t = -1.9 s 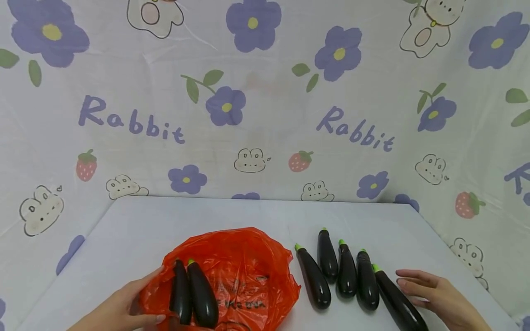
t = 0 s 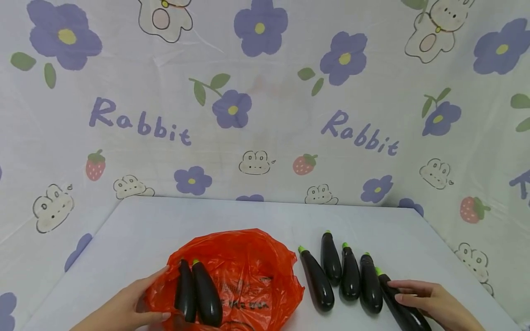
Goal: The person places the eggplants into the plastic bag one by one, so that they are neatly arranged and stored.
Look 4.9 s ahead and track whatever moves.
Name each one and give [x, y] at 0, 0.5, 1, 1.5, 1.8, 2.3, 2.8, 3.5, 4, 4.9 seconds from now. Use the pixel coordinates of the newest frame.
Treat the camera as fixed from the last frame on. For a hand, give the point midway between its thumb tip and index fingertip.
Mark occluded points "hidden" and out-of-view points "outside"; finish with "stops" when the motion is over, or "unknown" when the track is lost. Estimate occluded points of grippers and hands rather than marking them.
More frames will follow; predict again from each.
dark purple eggplant: [404, 305] [404, 305] [406, 304] [409, 301] [410, 298] [409, 293] [407, 293] [407, 293] [403, 284] [349, 265]
right hand: [384, 278] [384, 277] [385, 275] [387, 271] [391, 266] [390, 261] [389, 261] [390, 261] [388, 253] [345, 236]

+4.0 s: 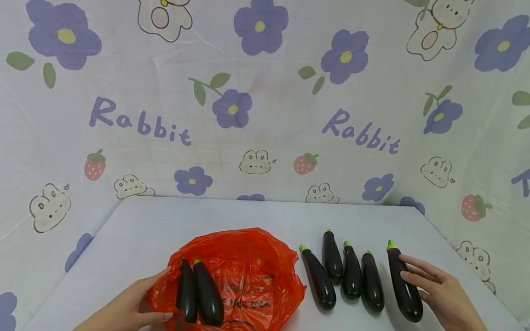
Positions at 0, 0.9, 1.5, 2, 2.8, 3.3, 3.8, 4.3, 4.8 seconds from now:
dark purple eggplant: [405, 283] [351, 264] [294, 269] [273, 280] [249, 283] [240, 290] [236, 294] [233, 298] [233, 299]
right hand: [390, 252] [346, 236] [294, 237] [273, 246] [251, 251] [242, 260] [239, 265] [235, 269] [237, 271]

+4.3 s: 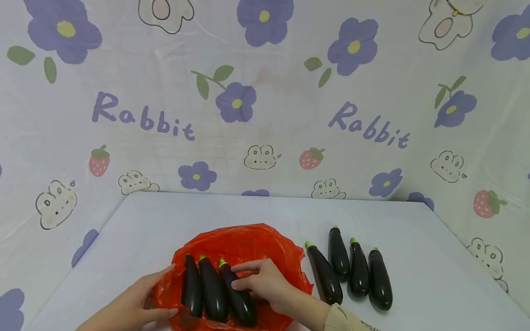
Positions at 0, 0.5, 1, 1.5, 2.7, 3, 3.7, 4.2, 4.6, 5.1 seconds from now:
right hand: [240, 265] [242, 268] [242, 268] [242, 268] [242, 268] [242, 268] [273, 251] [356, 241] [386, 250] [386, 256]

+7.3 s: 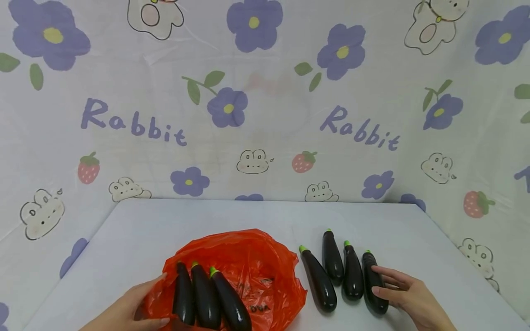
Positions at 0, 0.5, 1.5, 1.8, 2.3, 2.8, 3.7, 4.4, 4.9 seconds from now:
dark purple eggplant: [374, 283] [375, 282] [376, 282] [375, 282] [378, 281] [380, 278] [380, 273] [373, 269] [370, 269]

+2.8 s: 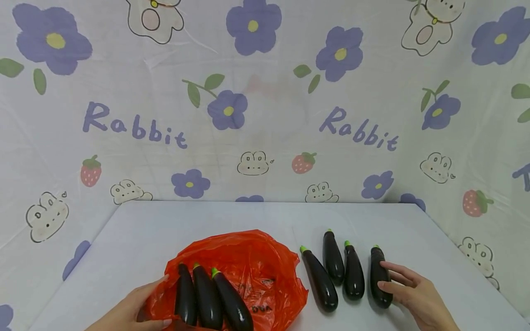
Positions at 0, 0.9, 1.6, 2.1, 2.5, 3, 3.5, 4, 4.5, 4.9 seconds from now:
dark purple eggplant: [380, 278] [381, 272] [374, 268] [371, 268] [370, 269] [369, 269] [367, 268] [361, 270] [345, 273] [330, 281]
right hand: [372, 259] [373, 256] [368, 254] [367, 254] [367, 255] [366, 254] [365, 253] [362, 256] [347, 254] [334, 262]

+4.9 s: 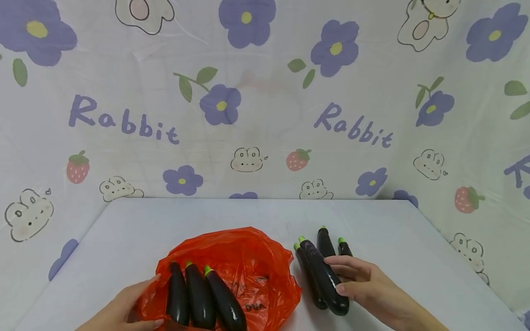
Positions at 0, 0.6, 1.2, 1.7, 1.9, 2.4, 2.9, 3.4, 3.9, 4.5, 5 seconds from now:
dark purple eggplant: [324, 278] [285, 283] [243, 283] [243, 289] [244, 290] [243, 291] [243, 291] [243, 291] stops
right hand: [328, 259] [293, 265] [253, 265] [250, 272] [252, 275] [250, 279] [250, 279] [250, 279] [250, 278] [255, 276] [295, 251]

